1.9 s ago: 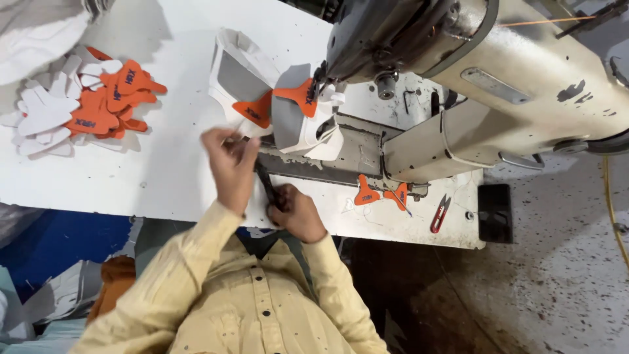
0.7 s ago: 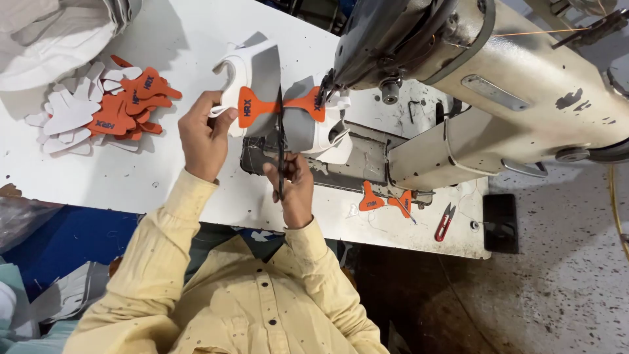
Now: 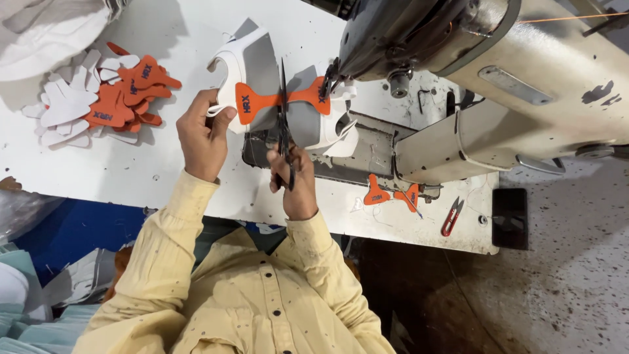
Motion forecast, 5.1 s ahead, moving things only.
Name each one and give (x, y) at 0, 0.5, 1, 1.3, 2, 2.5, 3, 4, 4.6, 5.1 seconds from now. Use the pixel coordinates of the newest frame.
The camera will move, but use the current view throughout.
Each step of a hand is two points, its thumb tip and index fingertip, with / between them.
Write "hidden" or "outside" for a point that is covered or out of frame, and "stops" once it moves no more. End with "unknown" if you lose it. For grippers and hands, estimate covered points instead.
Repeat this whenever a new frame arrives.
black scissors: (284, 130) (275, 164) (298, 145) stops
white and grey shoe upper: (319, 113) (319, 113) (319, 101) (314, 101) (314, 96) (314, 97) (305, 98) (316, 94) (319, 77) (322, 74)
left hand: (235, 106)/(225, 102) (268, 82)/(254, 55) (320, 93)/(319, 87) (317, 88)/(316, 80) (314, 75)/(308, 67) (284, 76)/(280, 57) (284, 125)/(295, 98) (311, 131)/(315, 101) (294, 99)/(303, 80) (287, 91)/(294, 75)
right hand: (276, 154)/(276, 149) (287, 188)/(292, 167) (322, 148)/(327, 127) (315, 144)/(320, 120) (345, 121)/(344, 97) (348, 119)/(346, 97) (338, 121)/(329, 107) (358, 92)/(341, 85) (364, 111)/(353, 94) (474, 155)/(514, 152)

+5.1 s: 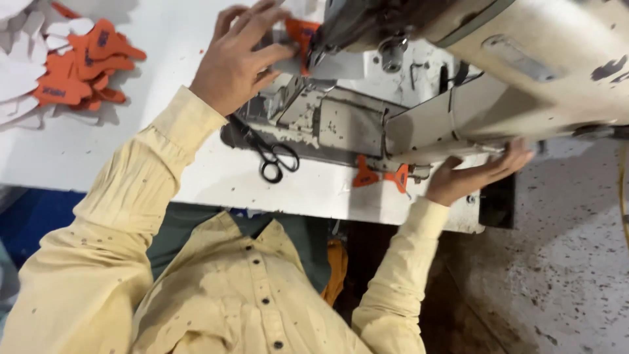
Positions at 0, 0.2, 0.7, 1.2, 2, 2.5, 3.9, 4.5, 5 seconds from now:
white and grey shoe upper: hidden hidden outside (268, 135) (266, 125) (258, 126) (257, 127) (257, 126) (258, 134)
left hand: (272, 74)/(279, 56) (187, 60)/(159, 25) outside (247, 154)/(244, 135) (296, 169)/(275, 115) (282, 156)/(275, 127) (283, 156)/(277, 143) (286, 159)/(278, 140) (249, 144)/(244, 129)
right hand: (473, 145)/(516, 143) (442, 176)/(471, 154) (351, 195)/(345, 186) (303, 181)/(313, 170) (314, 159)/(306, 147) (305, 162)/(303, 145) (334, 154)/(306, 146) (304, 159)/(304, 148) (299, 163)/(308, 157)

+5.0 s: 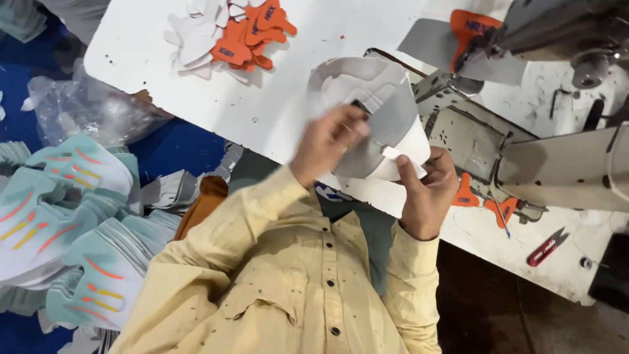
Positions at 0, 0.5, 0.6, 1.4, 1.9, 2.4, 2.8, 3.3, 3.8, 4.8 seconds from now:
white and grey shoe upper: (370, 118) (371, 119) (371, 120) (385, 114) (386, 114) (386, 109) (384, 110) (382, 110) (378, 111) (370, 146)
orange HRX heel patch: (232, 47) (239, 49) (242, 49) (373, 141) (411, 143) (408, 143) (404, 144) (405, 145) (396, 151) (385, 176)
left hand: (356, 125)/(355, 110) (236, 57)/(222, 46) (233, 57)/(223, 47) (354, 143)/(355, 136) (390, 146)/(387, 142) (387, 146)/(383, 144) (385, 147)/(376, 148) (387, 148)/(376, 149) (384, 157)/(366, 140) (371, 186)/(377, 153)
right hand: (403, 157)/(413, 154) (408, 161)/(417, 156) (409, 159)/(418, 155) (410, 152)/(419, 147) (410, 151)/(418, 144) (410, 150)/(419, 145) (410, 152)/(419, 148) (421, 152)/(420, 148) (395, 159)/(410, 152) (411, 181)/(428, 159)

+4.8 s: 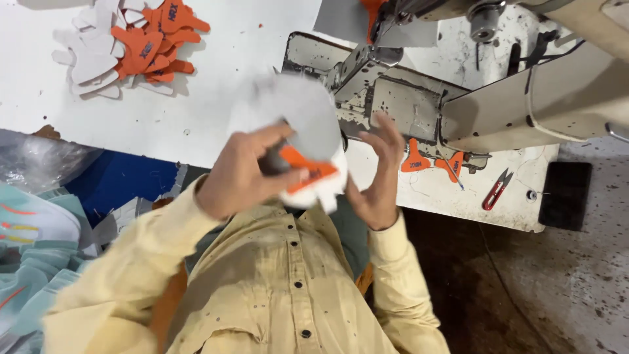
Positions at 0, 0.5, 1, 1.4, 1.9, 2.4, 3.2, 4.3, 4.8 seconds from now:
white and grey shoe upper: (295, 138) (351, 195) (346, 91) (347, 77) (351, 68) (355, 64) (357, 62) (348, 45) (345, 44)
orange HRX heel patch: (308, 170) (341, 213) (341, 88) (346, 73) (344, 61) (350, 58) (354, 39) (350, 11) (345, 10)
left hand: (306, 179)/(305, 144) (340, 219)/(338, 170) (339, 91)/(334, 38) (342, 72)/(336, 18) (338, 62)/(334, 9) (338, 56)/(337, 3) (352, 31)/outside (340, 11)/outside (337, 16)/outside
right hand: (350, 160)/(360, 135) (391, 237)/(356, 193) (385, 122)/(363, 69) (394, 104)/(371, 48) (392, 101)/(373, 51) (401, 95)/(379, 49) (385, 96)/(382, 45) (398, 66)/(384, 26) (405, 61)/(385, 25)

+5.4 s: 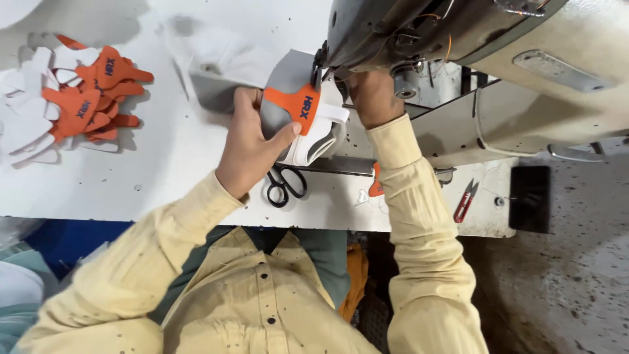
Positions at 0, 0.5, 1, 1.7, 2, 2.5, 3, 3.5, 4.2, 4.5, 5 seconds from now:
black scissors: (280, 182) (280, 182) (277, 202) (269, 204) (263, 163) (268, 168) (264, 187) stops
white and grey shoe upper: (216, 67) (216, 67) (216, 67) (229, 72) (221, 81) (216, 44) hidden hidden hidden hidden hidden
orange HRX heel patch: (298, 104) (297, 87) (299, 88) (303, 97) (303, 97) (303, 97) (300, 102) (300, 89) (294, 65) stops
left hand: (299, 128)/(272, 99) (303, 107)/(274, 89) (296, 117)/(271, 100) (210, 101)/(188, 91) (219, 120)/(197, 114) (186, 87)/(174, 70) (305, 103)/(310, 100) (307, 97)/(311, 92) (303, 72)/(304, 61) (303, 70)/(304, 63) (263, 70)/(272, 75)
right hand: (356, 78)/(352, 66) (327, 49)/(325, 34) (285, 197)/(286, 178) (265, 217)/(277, 204) (253, 174)/(268, 169) (259, 187)/(271, 179) (321, 165)/(333, 146) (318, 166)/(319, 139) (332, 137)/(327, 110) stops

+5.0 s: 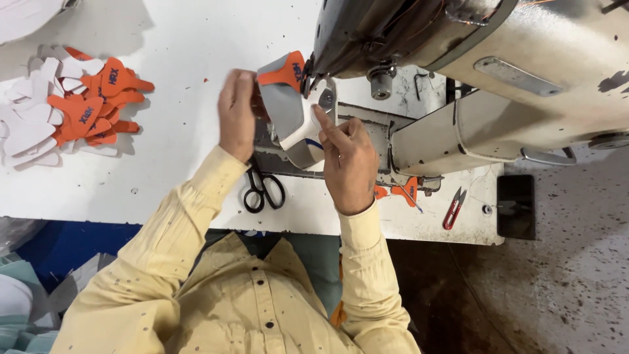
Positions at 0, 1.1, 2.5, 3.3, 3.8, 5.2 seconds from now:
white and grey shoe upper: (297, 108) (295, 112) (303, 96) (310, 74) (321, 90) (321, 90)
orange HRX heel patch: (287, 74) (292, 111) (301, 90) (293, 58) (314, 90) (314, 90)
white and grey shoe upper: hidden hidden hidden hidden (10, 59) (267, 158)
left hand: (258, 77)/(267, 82) (279, 151)/(285, 123) (287, 124)/(296, 91) (276, 94)/(282, 80) (56, 51)/(38, 45) (287, 184)/(272, 155)
right hand: (325, 137)/(317, 108) (334, 115)/(320, 107) (340, 99)/(332, 90) (473, 149)/(511, 153) (388, 216)/(385, 201) (318, 206)/(313, 183)

